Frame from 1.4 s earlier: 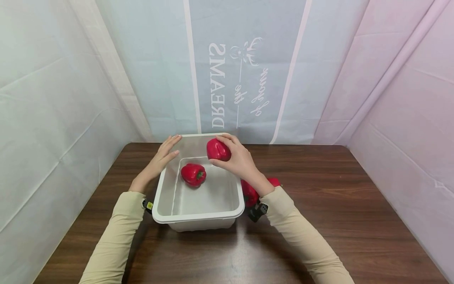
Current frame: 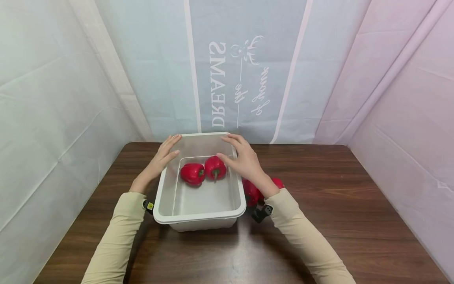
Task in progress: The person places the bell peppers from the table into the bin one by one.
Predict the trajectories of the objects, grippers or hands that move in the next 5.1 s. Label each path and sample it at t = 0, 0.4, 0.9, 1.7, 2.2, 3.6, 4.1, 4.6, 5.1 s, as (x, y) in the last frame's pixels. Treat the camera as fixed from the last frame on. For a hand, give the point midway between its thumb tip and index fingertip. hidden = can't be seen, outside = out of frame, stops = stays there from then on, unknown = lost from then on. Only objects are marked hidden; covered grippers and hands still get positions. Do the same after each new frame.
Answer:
right hand: (222, 147) (229, 147) (233, 148) (241, 150) (243, 152) (251, 161) (251, 162) (253, 165) (255, 167)

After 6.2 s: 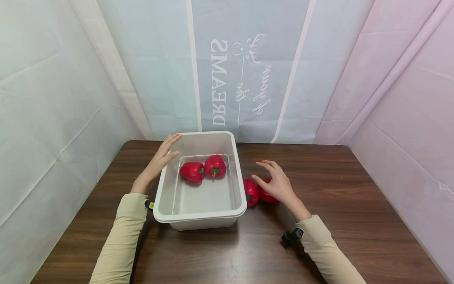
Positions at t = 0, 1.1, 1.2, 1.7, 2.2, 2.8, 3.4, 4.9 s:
red bell pepper: (267, 192) (267, 192) (267, 192) (267, 192) (267, 192) (269, 190) (269, 188) (269, 177)
right hand: (259, 171) (262, 177) (262, 177) (263, 179) (265, 184) (265, 185) (265, 187) (266, 175)

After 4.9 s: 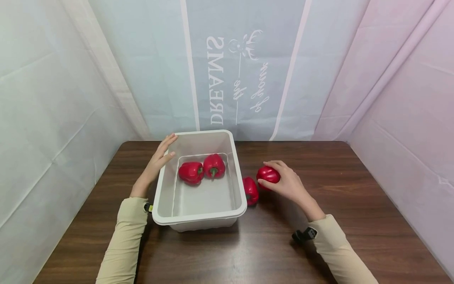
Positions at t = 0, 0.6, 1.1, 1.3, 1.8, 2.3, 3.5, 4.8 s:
red bell pepper: (268, 176) (265, 167) (263, 163) (262, 162) (259, 160) (257, 159) (250, 153) (241, 148)
right hand: (266, 173) (262, 164) (259, 159) (258, 158) (255, 156) (253, 155) (246, 149) (236, 144)

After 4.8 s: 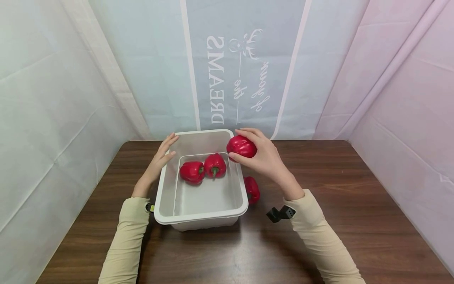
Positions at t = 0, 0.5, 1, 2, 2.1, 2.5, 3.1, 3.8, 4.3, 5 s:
red bell pepper: (241, 148) (235, 148) (231, 148) (226, 157) (225, 156) (220, 157) (217, 159) (215, 165) hidden hidden
right hand: (237, 144) (230, 146) (226, 146) (218, 151) (218, 151) (215, 153) (214, 156) (213, 159) unknown

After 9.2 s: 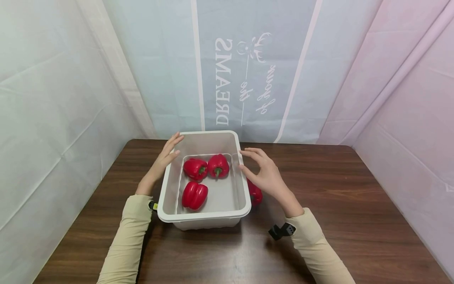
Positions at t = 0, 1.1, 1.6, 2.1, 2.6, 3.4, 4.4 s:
right hand: (243, 161) (250, 160) (251, 162) (251, 164) (252, 166) (252, 171) (251, 177)

